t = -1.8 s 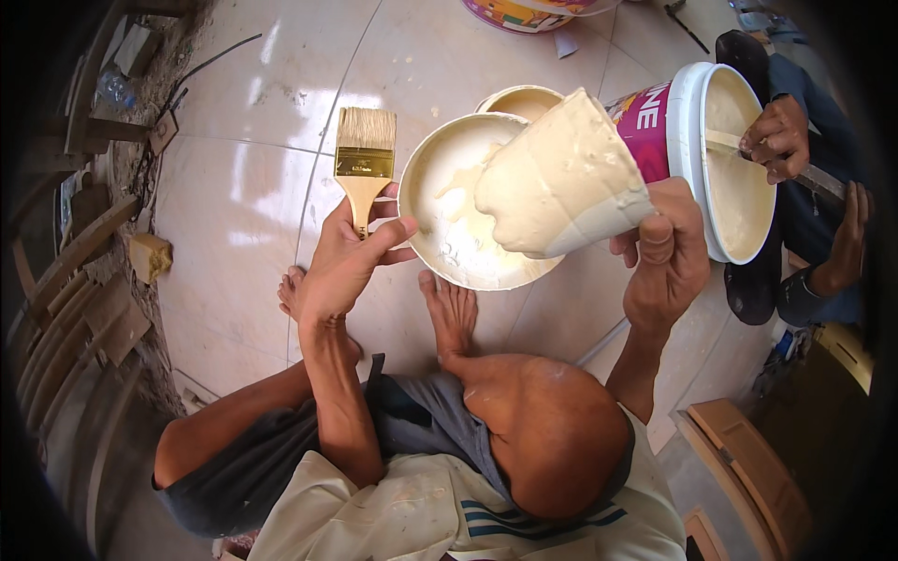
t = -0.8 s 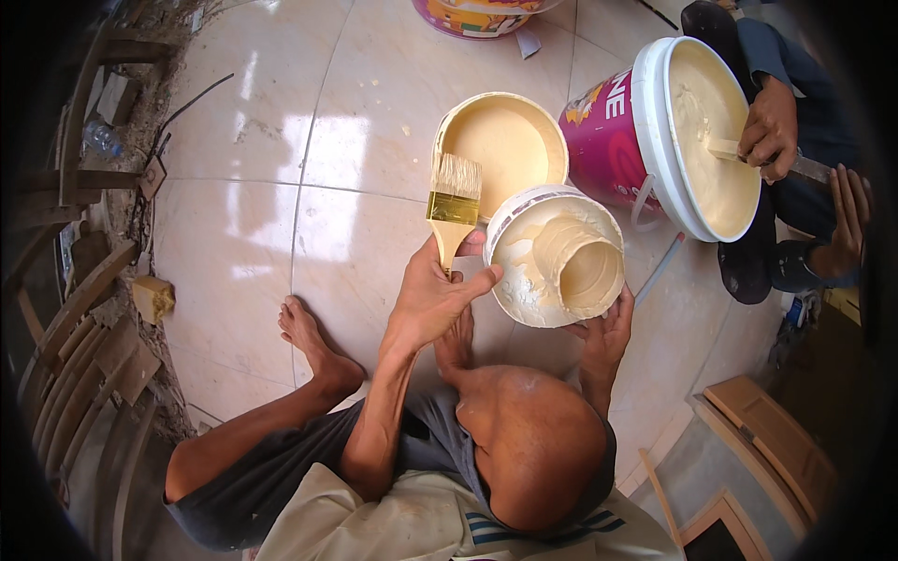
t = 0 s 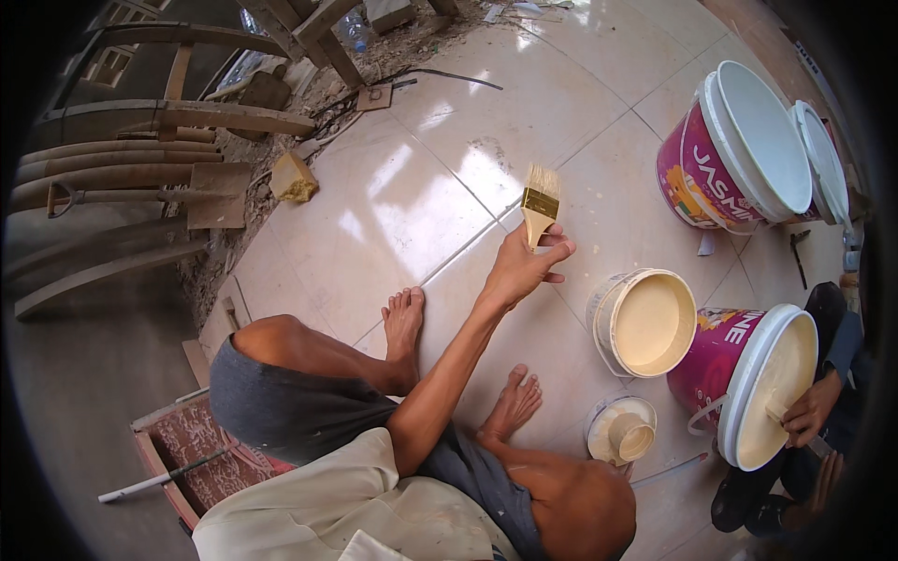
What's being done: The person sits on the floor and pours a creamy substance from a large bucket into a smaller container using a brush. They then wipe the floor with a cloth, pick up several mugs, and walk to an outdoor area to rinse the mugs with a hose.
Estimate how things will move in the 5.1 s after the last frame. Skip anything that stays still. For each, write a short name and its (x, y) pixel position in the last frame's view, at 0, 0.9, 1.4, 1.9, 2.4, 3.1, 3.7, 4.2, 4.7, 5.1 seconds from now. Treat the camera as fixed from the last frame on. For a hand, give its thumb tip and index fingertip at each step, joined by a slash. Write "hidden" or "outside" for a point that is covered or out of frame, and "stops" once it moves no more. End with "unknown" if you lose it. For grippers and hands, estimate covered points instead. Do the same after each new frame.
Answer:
wooden-handled paintbrush: (539, 208) (478, 258) (386, 252) (293, 306) (267, 317) (285, 286) (306, 274) (310, 269) (304, 266) (294, 264)
small white paint-smeared tub: (620, 429) (538, 354) (456, 271) (352, 295) (320, 298) (350, 298) (378, 316) (377, 311) (369, 303) (366, 292)
paint-coated cut-bottle scoop: (631, 436) (550, 354) (461, 262) (343, 291) (305, 297) (332, 294) (352, 310) (355, 302) (347, 293) (336, 283)
worn yellow sponge: (293, 178) (293, 178) (293, 178) (293, 178) (313, 187) (369, 186) (395, 219) (430, 232) (444, 285) (463, 231)
left hand: (569, 245)/(556, 233) (497, 293)/(493, 279) (415, 268)/(414, 264) (304, 309)/(320, 303) (276, 321)/(293, 311) (294, 301)/(310, 289) (315, 299)/(325, 293) (321, 295)/(330, 290) (320, 296)/(326, 289) (318, 293)/(319, 284)
right hand: (607, 452)/(622, 449) (568, 383)/(600, 360) (504, 276)/(534, 234) (330, 193)/(328, 164) (339, 178)/(339, 174) (374, 197)/(371, 161) (405, 225)/(382, 196) (456, 260)/(426, 214) (478, 325)/(436, 268) (498, 249)/(465, 205)

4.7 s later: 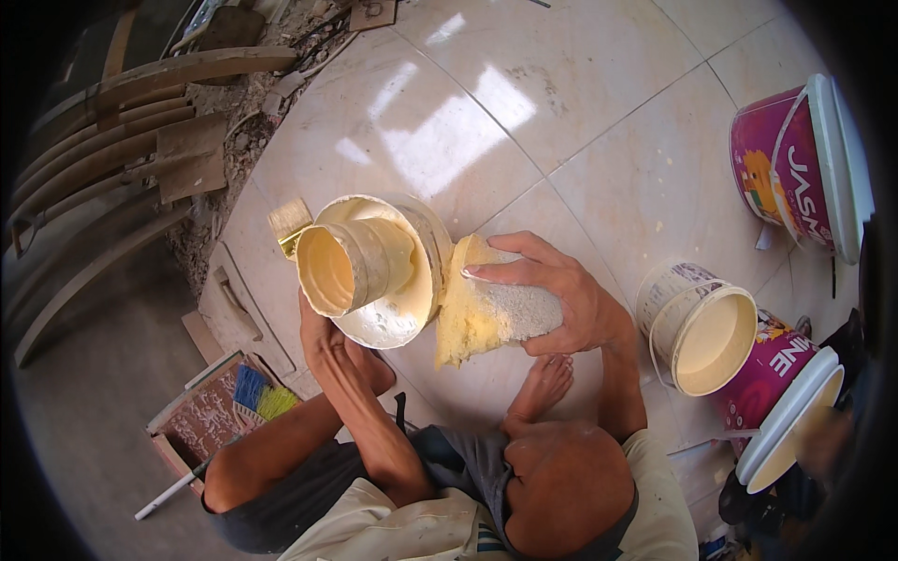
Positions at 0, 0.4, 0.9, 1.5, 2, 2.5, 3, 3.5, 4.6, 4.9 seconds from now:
wooden-handled paintbrush: (295, 236) (281, 238) (253, 260) (299, 249) (303, 243) (319, 247) (314, 245) (315, 244) (268, 271) (390, 205)
small white paint-smeared tub: (379, 273) (371, 265) (331, 259) (364, 220) (363, 208) (375, 211) (370, 208) (370, 208) (371, 219) (371, 219)
paint-coated cut-bottle scoop: (351, 264) (336, 256) (302, 256) (338, 210) (336, 198) (353, 200) (347, 198) (357, 198) (353, 212) (353, 212)
worn yellow sponge: (491, 303) (521, 229) (447, 245) (687, 181) (624, 188) (603, 179) (675, 193) (597, 218) (535, 311) (600, 389)
left hand: (318, 273)/(325, 259) (314, 275)/(315, 256) (285, 279)/(298, 263) (309, 243)/(328, 232) (313, 235)/(332, 226) (329, 236)/(352, 230) (325, 234)/(349, 234) (335, 231)/(342, 231) (289, 247)/(297, 251) (427, 206)/(440, 201)
right hand: (528, 343)/(479, 274) (573, 260)/(518, 174) (462, 260)/(442, 222) (676, 193)/(715, 173) (622, 202)/(646, 172) (611, 195)/(633, 159) (655, 200)/(696, 190) (603, 237)/(625, 196) (533, 335)/(543, 286) (592, 407)/(621, 370)

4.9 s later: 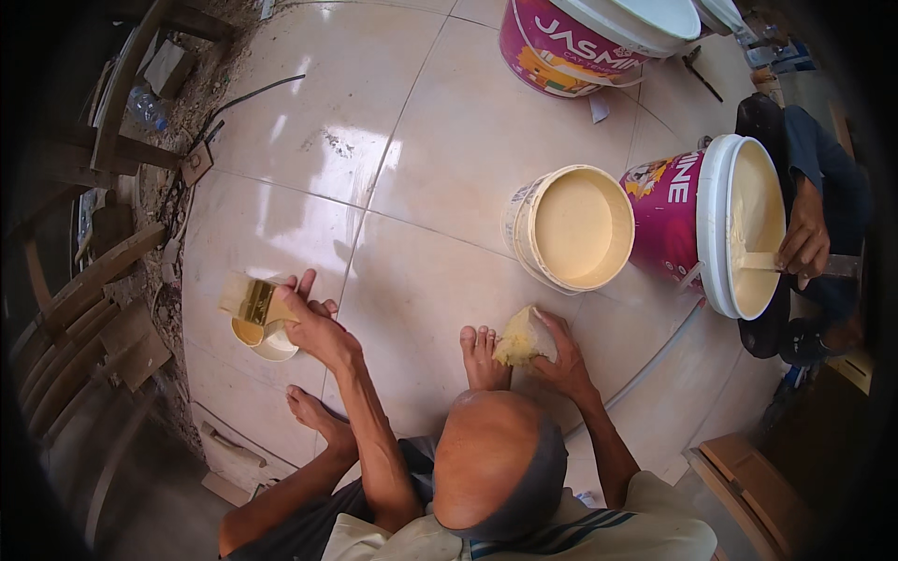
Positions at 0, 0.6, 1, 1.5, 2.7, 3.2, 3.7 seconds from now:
wooden-handled paintbrush: (261, 303) (463, 260) (523, 223) (524, 210) (212, 375) (202, 369) (228, 353)
small pail of cream paint with handle: (572, 229) (583, 231) (637, 250) (665, 280) (481, 347) (339, 374) (265, 310)
worn yellow sponge: (525, 338) (586, 331) (591, 327) (595, 241) (493, 219) (470, 215) (389, 194)
left hand: (281, 289)/(296, 279) (484, 260)/(497, 267) (542, 221)/(553, 233) (551, 216)/(548, 235) (229, 373)/(267, 363) (229, 382)/(278, 383) (233, 361)/(293, 381)
right hand: (538, 357)/(541, 311) (596, 338)/(602, 309) (599, 333)/(612, 304) (587, 265)/(623, 228) (498, 250)/(504, 207) (479, 239)/(473, 194) (435, 212)/(432, 142)

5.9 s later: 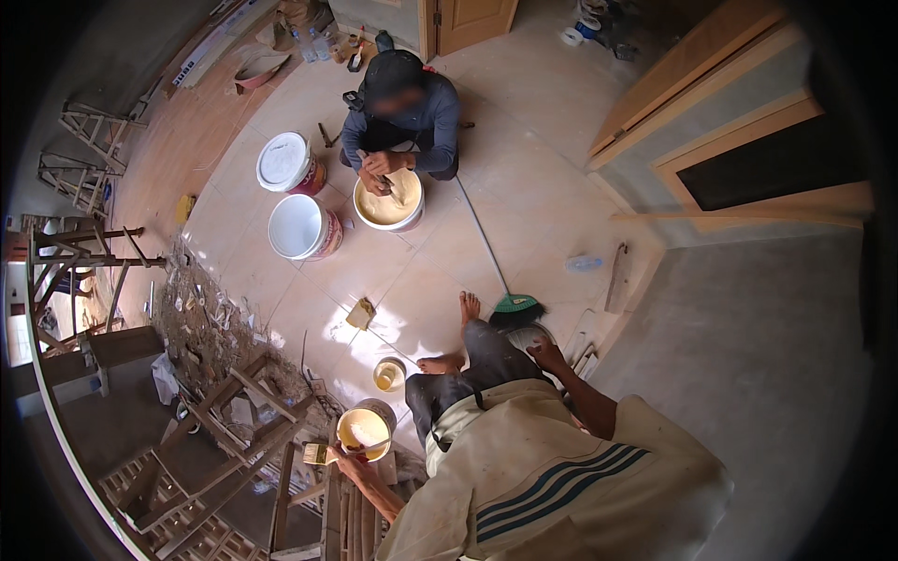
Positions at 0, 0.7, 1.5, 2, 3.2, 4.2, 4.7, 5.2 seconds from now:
wooden-handled paintbrush: (323, 454) (491, 174) (616, 121) (592, 138) (601, 156) (581, 171) hidden hidden
small pail of cream paint with handle: (366, 431) (476, 225) (597, 175) (594, 188) (592, 195) (592, 195) (592, 195) hidden
left hand: (329, 447)/(342, 437) (445, 228)/(459, 239) (587, 163)/(587, 170) (570, 179)/(567, 180) (590, 194)/(584, 195) (522, 249)/(513, 265) (506, 332)/(520, 334) (378, 388)/(381, 393)
right hand: (525, 350)/(532, 341) (472, 268)/(467, 245) (605, 178)/(608, 173) (600, 192)/(607, 193) (608, 213)/(612, 215) (588, 219)/(582, 209) (596, 181)/(592, 174) (484, 231)/(482, 225)

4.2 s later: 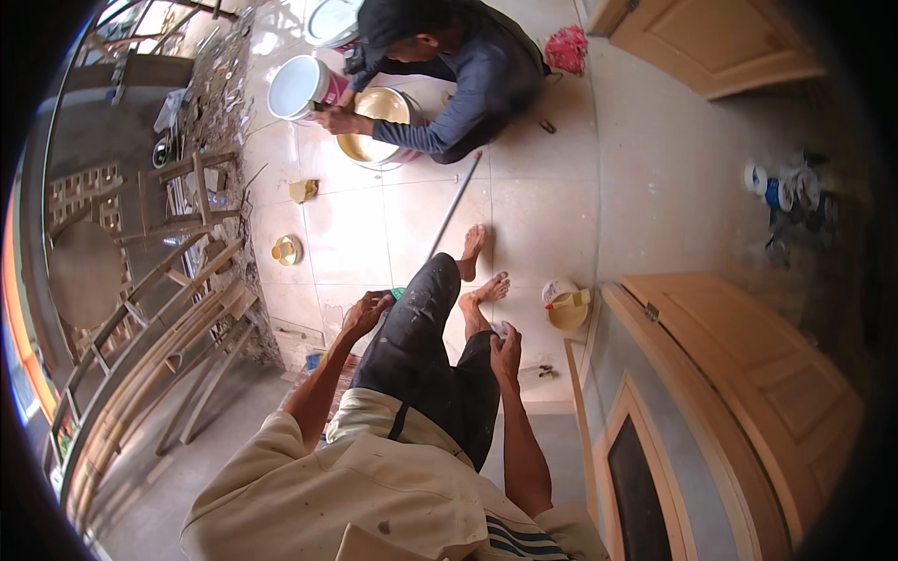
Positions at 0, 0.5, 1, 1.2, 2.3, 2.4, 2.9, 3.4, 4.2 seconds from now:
left hand: (389, 296)/(382, 294) (333, 328)/(352, 338) (233, 271)/(239, 273) (208, 233)/(216, 235) (153, 110)/(157, 114) (149, 101)/(153, 104) (144, 70)/(147, 72) (124, 67)/(123, 75) (123, 69)/(127, 68)
right hand: (494, 338)/(505, 323) (548, 323)/(556, 312) (375, 249)/(386, 240) (336, 192)/(349, 187) (265, 76)/(278, 71) (264, 81)/(280, 74) (211, 7)/(218, 0) (169, 38)/(169, 34) (128, 63)/(127, 62)

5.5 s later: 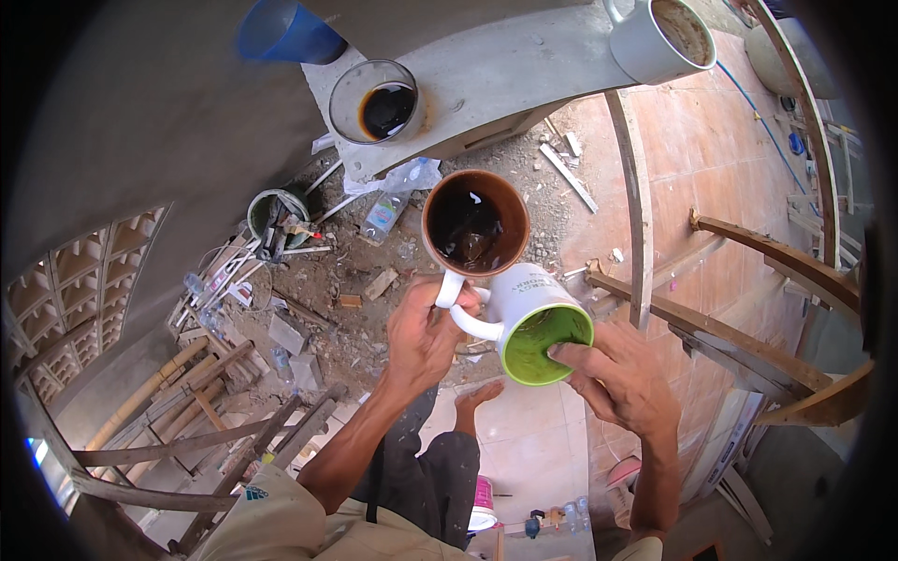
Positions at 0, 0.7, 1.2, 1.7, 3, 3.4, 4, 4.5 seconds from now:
white mug with brown inside: (476, 224) (318, 231) (323, 244) (318, 277) (278, 322) (291, 355) (298, 379) (316, 349)
white mug with green inside: (540, 328) (354, 239) (351, 231) (358, 250) (317, 304) (325, 333) (316, 351) (319, 308)
white mug with stained inside: (662, 39) (662, 39) (670, 64) (418, 312) (353, 342) (358, 363) (346, 362) (355, 317)
clear drinking glass: (377, 104) (377, 104) (377, 104) (377, 104) (401, 102) (416, 281) (356, 267) (351, 363)
left hand: (467, 307)/(458, 289) (329, 242)/(326, 248) (325, 247)/(332, 252) (377, 321)/(351, 286) (330, 354)/(315, 342) (338, 380)/(327, 370) (332, 382)/(327, 377) (341, 346)/(338, 336)
right hand: (567, 378)/(556, 351) (663, 109)/(740, 99) (625, 80)/(692, 60) (412, 339)/(431, 269) (390, 157)/(447, 59) (415, 306)/(429, 250) (347, 292)/(365, 252) (357, 393)/(355, 337)

